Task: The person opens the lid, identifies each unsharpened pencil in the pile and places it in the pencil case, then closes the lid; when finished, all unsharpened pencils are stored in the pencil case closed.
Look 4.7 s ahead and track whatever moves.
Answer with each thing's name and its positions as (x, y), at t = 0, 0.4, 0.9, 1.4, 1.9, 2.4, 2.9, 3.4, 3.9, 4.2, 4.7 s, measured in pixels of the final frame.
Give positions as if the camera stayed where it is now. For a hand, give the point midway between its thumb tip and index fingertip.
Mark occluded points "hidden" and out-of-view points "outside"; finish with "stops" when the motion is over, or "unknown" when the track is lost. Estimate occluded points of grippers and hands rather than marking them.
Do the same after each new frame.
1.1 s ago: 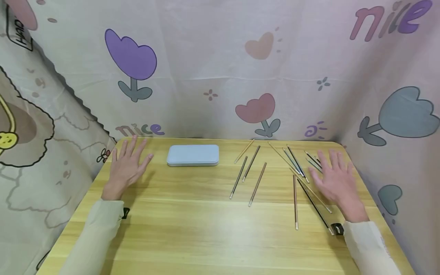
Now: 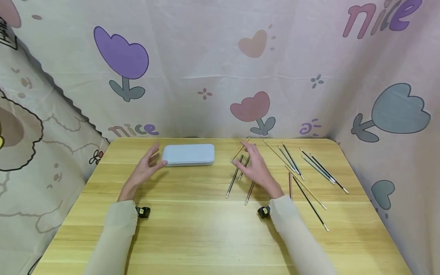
light blue pencil case: (188, 154) (188, 155) (189, 155) (189, 160) (193, 170) (198, 178) stops
left hand: (155, 153) (160, 154) (161, 153) (161, 159) (165, 173) (171, 181) (176, 180) stops
right hand: (233, 152) (215, 152) (207, 152) (206, 158) (211, 172) (217, 180) (216, 180) (213, 180) (213, 180) (213, 180) (213, 177)

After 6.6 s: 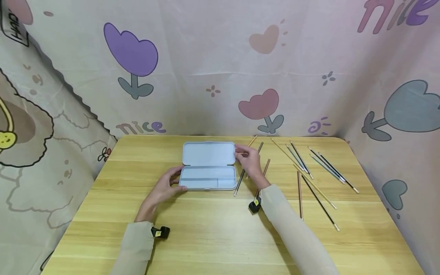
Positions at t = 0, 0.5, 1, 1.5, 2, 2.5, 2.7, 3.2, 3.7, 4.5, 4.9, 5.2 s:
yellow pencil: (314, 186) (314, 186) (314, 186) (314, 186) (314, 186) (315, 186) (314, 186) (314, 184) (292, 177) (245, 170) (225, 163) (215, 165)
right hand: (230, 150) (230, 151) (238, 155) (275, 171) (319, 184) (325, 198) (324, 198) (323, 196) (303, 188) (256, 176) (237, 167) (227, 168)

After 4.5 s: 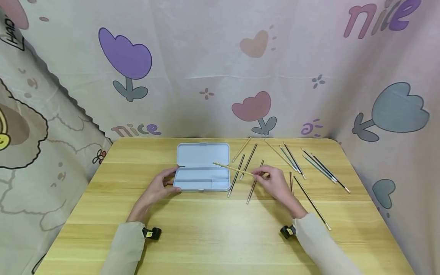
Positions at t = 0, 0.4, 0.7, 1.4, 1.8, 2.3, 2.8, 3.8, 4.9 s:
yellow pencil: (238, 170) (219, 164) (209, 166) (201, 175) stops
black pencil: (311, 202) (311, 202) (311, 202) (311, 202) (311, 202) (311, 202) (310, 201) (309, 200) (274, 179)
right hand: (249, 177) (231, 168) (220, 169) (209, 173) (211, 173) (238, 171) (282, 185) (313, 209) (280, 188)

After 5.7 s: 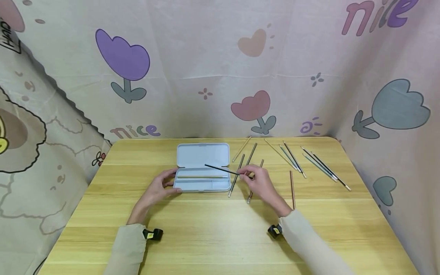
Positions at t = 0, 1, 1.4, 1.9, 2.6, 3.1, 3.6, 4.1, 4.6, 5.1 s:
black pencil: (229, 171) (202, 175) stops
red striped pencil: (293, 196) (293, 196) (293, 196) (293, 196) (292, 195) (294, 197) (290, 195) (282, 184) (258, 175) (240, 172)
right hand: (235, 176) (206, 175) (213, 173) (243, 178) (286, 198) (291, 206) (295, 207) (287, 196) (268, 185) (251, 179)

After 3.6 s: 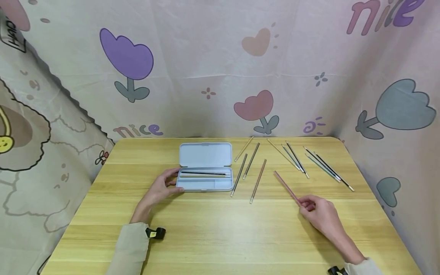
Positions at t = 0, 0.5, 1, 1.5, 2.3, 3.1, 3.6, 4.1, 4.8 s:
red striped pencil: (294, 196) (285, 184) (262, 174) (244, 172) (215, 169) (203, 178) stops
right hand: (298, 207) (290, 196) (271, 185) (254, 179) (224, 171) (211, 176) (226, 173) (242, 188) (252, 196)

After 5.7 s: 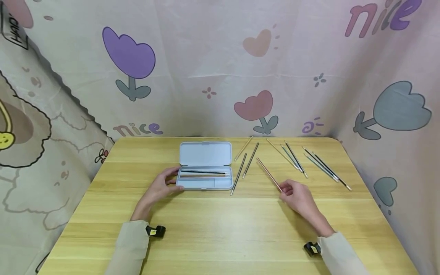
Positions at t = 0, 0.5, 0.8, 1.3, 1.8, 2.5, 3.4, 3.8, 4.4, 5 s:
red striped pencil: (273, 180) (273, 176) (263, 173) (250, 172) (236, 173) (210, 171) (205, 172) stops
right hand: (278, 194) (279, 186) (275, 183) (262, 180) (248, 178) (221, 171) (214, 172) (225, 169) (241, 173) (262, 175)

